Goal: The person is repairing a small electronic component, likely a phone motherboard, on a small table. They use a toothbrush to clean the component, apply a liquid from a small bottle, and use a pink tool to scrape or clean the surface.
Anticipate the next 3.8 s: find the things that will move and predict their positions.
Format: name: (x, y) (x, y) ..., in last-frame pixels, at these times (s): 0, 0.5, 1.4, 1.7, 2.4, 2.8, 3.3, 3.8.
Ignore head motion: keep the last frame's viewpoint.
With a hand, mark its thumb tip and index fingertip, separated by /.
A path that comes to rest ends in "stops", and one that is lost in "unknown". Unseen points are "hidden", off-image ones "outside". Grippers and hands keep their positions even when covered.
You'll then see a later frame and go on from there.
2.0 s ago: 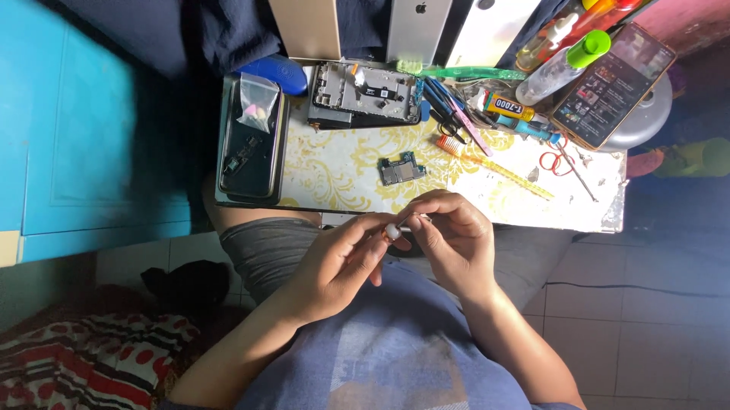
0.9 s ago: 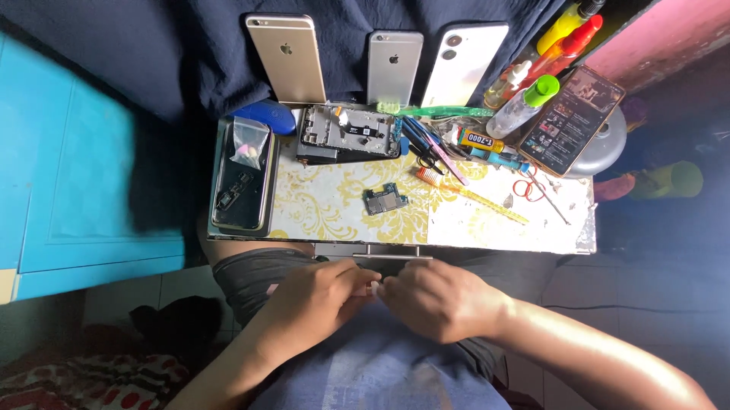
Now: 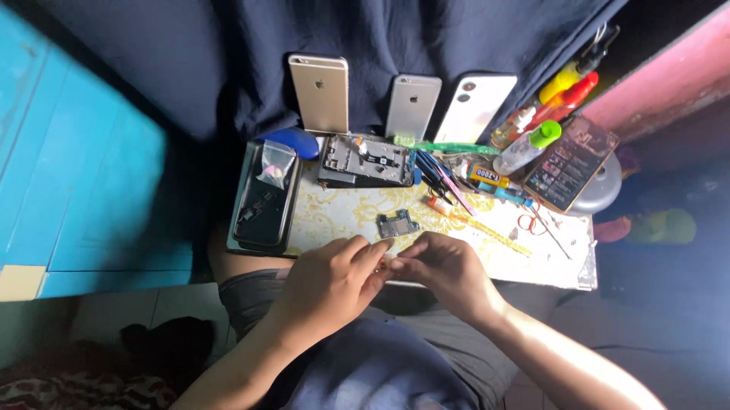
pink pen-shaped rotary tool: (386, 263) (387, 270) (387, 285) (395, 291) (389, 291) (386, 290) (380, 296) hidden
left hand: (379, 272)/(389, 245) (398, 276)/(399, 260) (393, 298)/(400, 276) (403, 301)/(401, 278) (387, 291)/(388, 270) (388, 297)/(398, 273) (374, 300)/(393, 284) (378, 298)/(393, 282)
right hand: (394, 265)/(403, 266) (405, 275)/(404, 269) (404, 284)/(404, 282) (420, 308)/(402, 292) (403, 285)/(407, 293) (399, 291)/(399, 291) (407, 309)/(391, 294) (392, 294)/(396, 288)

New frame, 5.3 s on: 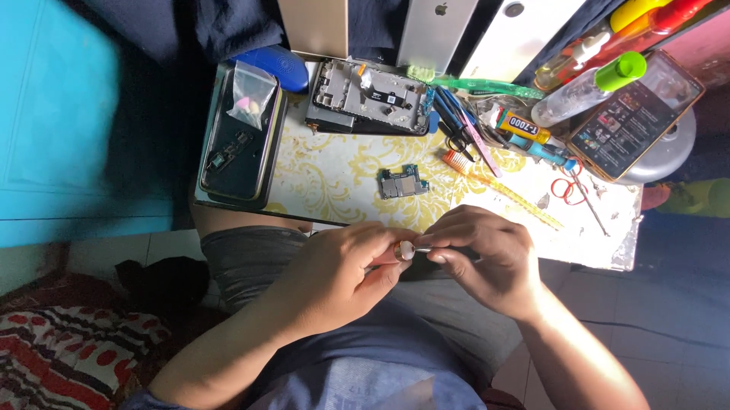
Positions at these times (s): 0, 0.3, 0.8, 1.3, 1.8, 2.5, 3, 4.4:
pink pen-shaped rotary tool: (390, 255) (396, 267) (389, 269) (408, 275) (331, 284) hidden hidden (368, 233)
left hand: (404, 259)/(419, 243) (404, 276)/(419, 250) (409, 285)/(417, 252) (404, 272)/(422, 233) (392, 288)/(442, 265) (391, 254)/(413, 207) (393, 271)/(409, 193) (386, 231)/(392, 159)
right hand: (433, 257)/(427, 245) (435, 262)/(423, 256) (425, 284)/(427, 240) (418, 260)/(442, 288) (415, 257)/(444, 279) (400, 252)/(430, 256) (409, 233)/(431, 258) (386, 332)/(404, 291)

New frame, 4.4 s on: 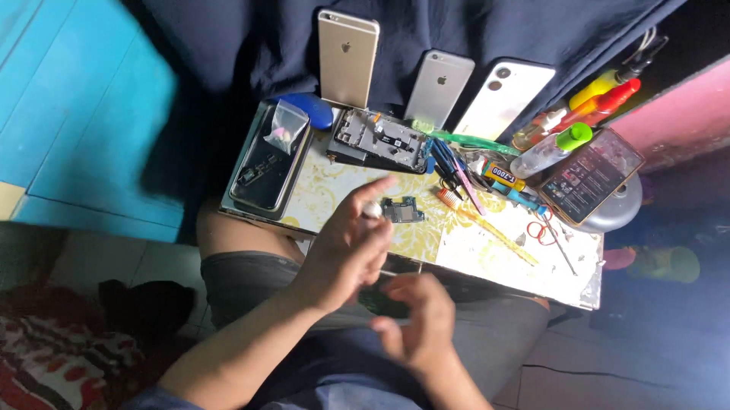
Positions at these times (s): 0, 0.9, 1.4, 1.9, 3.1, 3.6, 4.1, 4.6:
pink pen-shaped rotary tool: (370, 233) (365, 240) (365, 247) (337, 239) (363, 251) (356, 247) (351, 256) (352, 245)
yellow-orange toothbrush: (487, 225) (487, 225) (487, 225) (477, 222) (441, 227) (450, 230) (437, 244) (466, 218)
left hand: (386, 227)/(392, 179) (365, 190)/(376, 198) (372, 197)/(383, 208) (348, 215)/(349, 196) (372, 233)/(400, 206) (361, 240)/(388, 212) (357, 247)/(380, 199) (347, 223)/(378, 202)
right hand: (378, 324)/(395, 294) (383, 295)/(383, 298) (371, 292)/(388, 308) (491, 244)/(505, 223) (463, 228)/(449, 229) (470, 230)/(459, 233) (459, 245)/(445, 242) (481, 226)/(480, 226)

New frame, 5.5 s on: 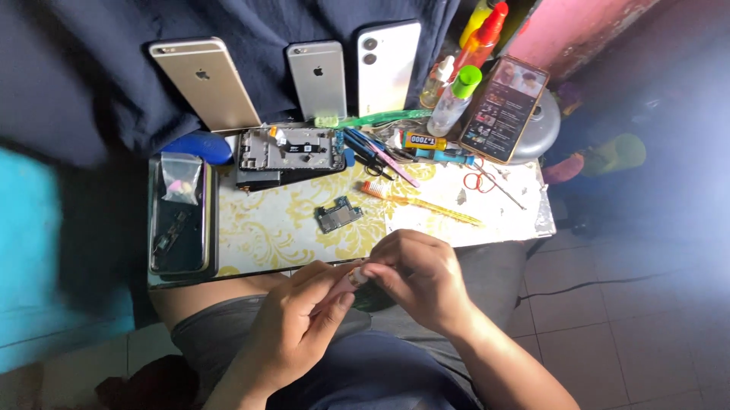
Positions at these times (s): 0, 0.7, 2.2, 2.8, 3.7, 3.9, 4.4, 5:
pink pen-shaped rotary tool: (333, 294) (326, 221) (332, 247) (391, 301) (449, 198) (451, 196) (458, 210) (417, 254)
yellow-orange toothbrush: (421, 204) (415, 208) (436, 211) (441, 184) stops
left hand: (349, 295)/(364, 266) (324, 218)/(341, 201) (333, 259)/(342, 217) (365, 269)/(389, 286) (46, 381)/(90, 377) unknown
right hand: (365, 269)/(376, 269) (430, 228)/(430, 217) (454, 226)/(449, 218) (358, 335)/(374, 281) (432, 198)/(429, 184) (433, 196)/(422, 188) (440, 208)/(440, 191) (417, 253)/(404, 236)

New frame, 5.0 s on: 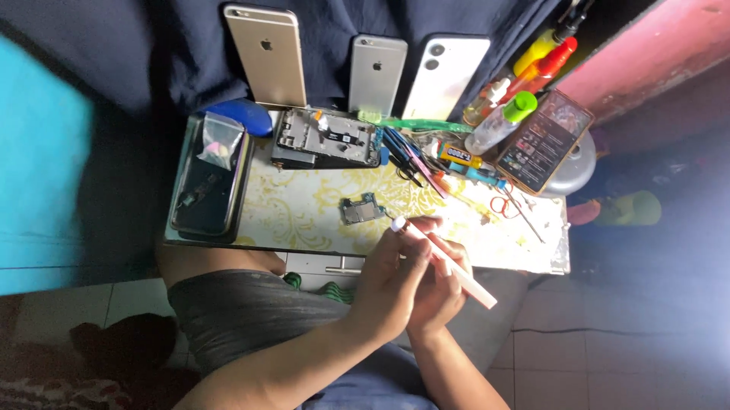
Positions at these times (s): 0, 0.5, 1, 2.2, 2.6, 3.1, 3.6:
pink pen-shaped rotary tool: (444, 262) (455, 265) (423, 278) (421, 262) stops
left hand: (423, 243)/(433, 233) (424, 259)/(431, 239) (356, 260)/(359, 219) (359, 252)/(364, 213) stops
right hand: (440, 261)/(429, 242) (451, 267)/(447, 255) (399, 259)/(412, 249) (404, 247)/(412, 239) stops

